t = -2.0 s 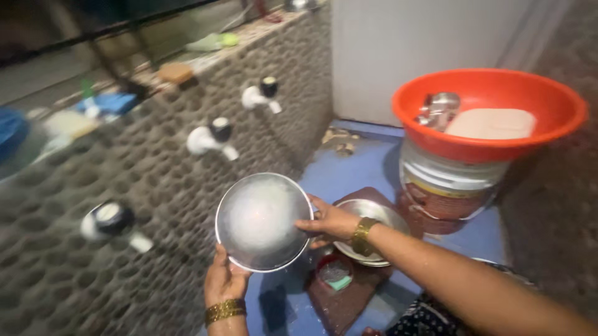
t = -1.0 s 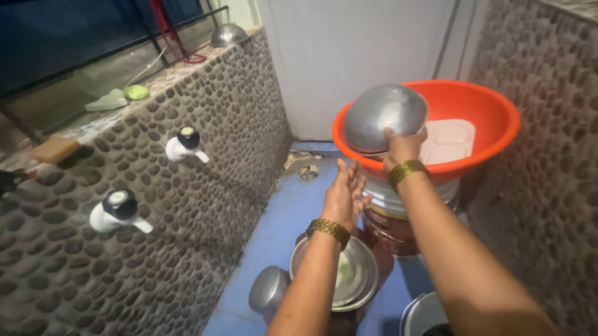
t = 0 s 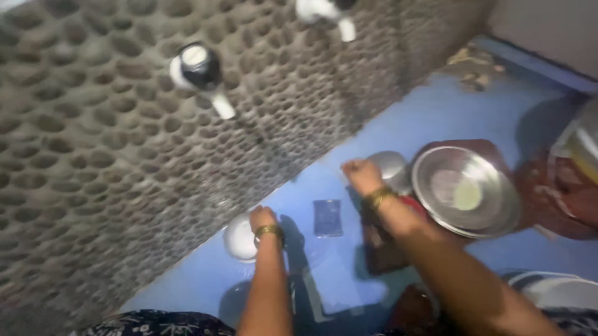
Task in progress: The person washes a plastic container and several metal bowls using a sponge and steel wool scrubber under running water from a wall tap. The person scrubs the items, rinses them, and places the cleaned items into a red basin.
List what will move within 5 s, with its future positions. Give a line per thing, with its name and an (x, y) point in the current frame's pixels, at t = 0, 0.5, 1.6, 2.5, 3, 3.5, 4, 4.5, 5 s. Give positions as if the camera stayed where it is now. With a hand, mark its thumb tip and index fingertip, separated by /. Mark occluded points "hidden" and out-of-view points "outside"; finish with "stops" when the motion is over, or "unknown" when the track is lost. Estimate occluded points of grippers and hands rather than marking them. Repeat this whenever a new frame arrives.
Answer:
small steel bowl: (243, 237) (257, 237) (276, 201) (289, 186) (287, 196) (286, 203) (294, 212) (305, 224) (303, 227)
black tap knob: (199, 65) (199, 65) (199, 65) (218, 62) (222, 60) (235, 67) hidden hidden hidden
left hand: (267, 207)/(260, 206) (240, 233)/(224, 239) (255, 193)/(259, 195) (262, 175)/(266, 178) (265, 182)/(264, 178) (269, 192)/(268, 191) (283, 202)/(283, 190) (292, 208)/(297, 205) (294, 212)/(300, 208)
right hand: (344, 167)/(347, 167) (289, 239)/(292, 231) (300, 223)/(284, 218) (214, 86)/(169, 49) (184, 91)/(159, 62) (292, 142)/(297, 158) (324, 237)/(320, 222) (315, 237)/(308, 233) (312, 240)/(304, 236)

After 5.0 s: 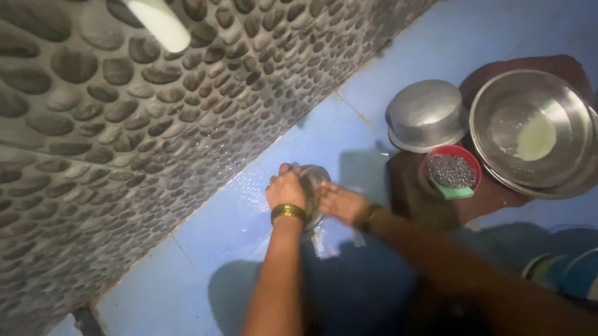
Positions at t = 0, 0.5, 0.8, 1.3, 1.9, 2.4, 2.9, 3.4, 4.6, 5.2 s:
small steel bowl: (311, 193) (312, 194) (303, 188) (313, 194) (311, 192) (300, 196) (310, 193) (307, 183) (307, 190) (294, 197)
left hand: (300, 177)/(307, 170) (291, 177)/(299, 166) (293, 179)/(284, 165) (303, 178)/(305, 168) (292, 176)/(298, 166) (284, 179)/(290, 167) (294, 180)/(303, 172) (293, 178)/(296, 161) (292, 179)/(296, 164) (270, 190)/(273, 171)
right hand: (325, 210)/(314, 206) (324, 221)/(321, 216) (298, 222)/(293, 219) (321, 234)/(314, 224) (308, 237)/(307, 233) (324, 209)/(309, 203) (324, 210)/(312, 196) (306, 224)/(302, 210) (303, 237)/(299, 224) (329, 218)/(306, 198)

